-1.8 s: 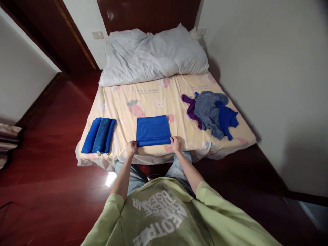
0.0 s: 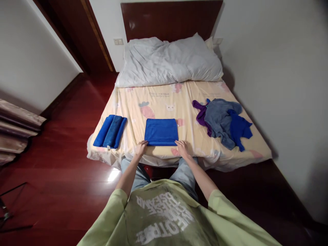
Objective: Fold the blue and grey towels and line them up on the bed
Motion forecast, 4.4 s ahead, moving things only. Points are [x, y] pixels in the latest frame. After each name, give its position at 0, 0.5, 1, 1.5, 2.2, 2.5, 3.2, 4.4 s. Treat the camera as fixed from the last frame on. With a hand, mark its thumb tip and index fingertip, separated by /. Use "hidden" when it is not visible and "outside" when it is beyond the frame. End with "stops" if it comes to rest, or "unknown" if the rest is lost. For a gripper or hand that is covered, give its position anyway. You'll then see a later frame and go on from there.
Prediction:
blue towel: [161, 133] [162, 140] [162, 137] [161, 137] [161, 137] [162, 137] [162, 137] [161, 140]
left hand: [146, 146]/[150, 143] [142, 153]/[147, 149] [143, 146]/[144, 145] [144, 142]/[144, 141] [144, 143]/[144, 142] [144, 143]/[144, 143] [145, 144]/[146, 141] [144, 147]/[144, 145]
right hand: [178, 146]/[173, 142] [181, 155]/[174, 150] [179, 148]/[178, 146] [179, 143]/[178, 143] [179, 144]/[178, 144] [179, 144]/[178, 144] [178, 145]/[175, 143] [179, 150]/[177, 147]

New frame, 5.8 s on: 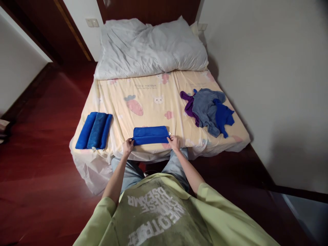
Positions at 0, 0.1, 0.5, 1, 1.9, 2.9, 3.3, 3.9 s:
blue towel: [151, 136] [151, 136] [151, 136] [151, 135] [151, 138] [151, 138] [151, 138] [124, 140]
left hand: [133, 140]/[133, 139] [134, 140]/[133, 139] [134, 143]/[138, 139] [134, 143]/[138, 138] [133, 139]/[132, 137] [137, 143]/[139, 138] [134, 142]/[137, 139] [112, 156]/[113, 151]
right hand: [168, 138]/[169, 138] [168, 138]/[169, 137] [169, 142]/[163, 138] [169, 140]/[163, 136] [167, 136]/[167, 136] [166, 139]/[163, 137] [167, 138]/[163, 136] [142, 127]/[138, 128]

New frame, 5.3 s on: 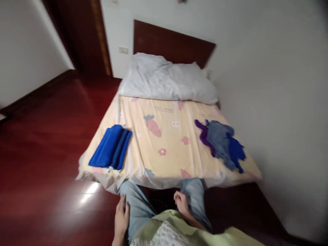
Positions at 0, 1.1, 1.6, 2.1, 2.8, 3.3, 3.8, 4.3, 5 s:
grey towel: [219, 139] [218, 134] [220, 132] [209, 133] [171, 157] stops
right hand: [175, 196]/[175, 202] [229, 155]/[226, 151] [225, 148]/[224, 143] [208, 148]/[206, 138] [169, 197]/[169, 179] [159, 195]/[156, 189] [157, 195]/[153, 203] [161, 195]/[161, 196] [165, 190]/[166, 174]

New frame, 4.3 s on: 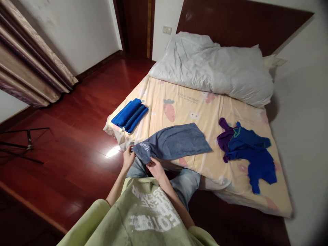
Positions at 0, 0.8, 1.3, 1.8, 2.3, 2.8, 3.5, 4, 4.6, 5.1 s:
grey towel: [172, 143] [175, 142] [171, 143] [157, 142] [155, 142] [180, 147] [187, 144] [180, 146] [175, 138] [178, 135]
left hand: [136, 151]/[136, 146] [139, 152]/[143, 148] [129, 146]/[128, 146] [107, 138]/[106, 142] [110, 117]/[109, 114] [133, 110]/[133, 109] [127, 106]/[127, 105] [139, 100]/[139, 100] [153, 107]/[152, 107] [157, 104]/[155, 105]
right hand: [150, 158]/[150, 159] [156, 157]/[161, 147] [181, 158]/[176, 152] [195, 156]/[191, 150] [228, 156]/[229, 157] [263, 161]/[261, 160] [291, 174]/[288, 171] [257, 148]/[254, 149] [219, 133]/[218, 137] [221, 132]/[221, 133]

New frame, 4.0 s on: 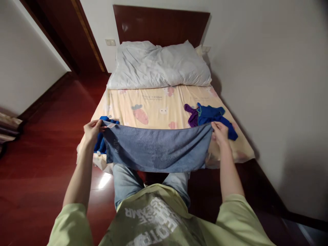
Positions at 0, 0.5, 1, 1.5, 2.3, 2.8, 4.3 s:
grey towel: [157, 148] [155, 140] stops
left hand: [101, 120]/[102, 121] [123, 120]/[122, 121] [126, 116]/[125, 117] unknown
right hand: [211, 122]/[211, 123] [188, 120]/[189, 123] [190, 118]/[190, 119] [192, 133]/[193, 134] [196, 150]/[198, 150] [199, 134]/[196, 129] [189, 122]/[188, 122]

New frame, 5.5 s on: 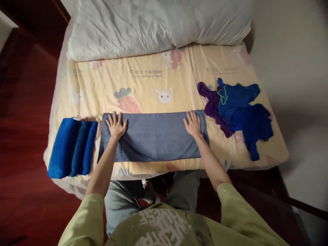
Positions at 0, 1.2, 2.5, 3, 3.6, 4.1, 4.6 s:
left hand: [127, 120]/[121, 112] [120, 159]/[106, 152] [139, 194]/[140, 183] [145, 197]/[149, 193] [146, 190]/[144, 193] [153, 118]/[154, 116] [156, 117]/[153, 119]
right hand: [184, 120]/[185, 112] [194, 153]/[201, 145] [174, 175]/[172, 174] [157, 169]/[158, 170] [155, 162]/[153, 161] stops

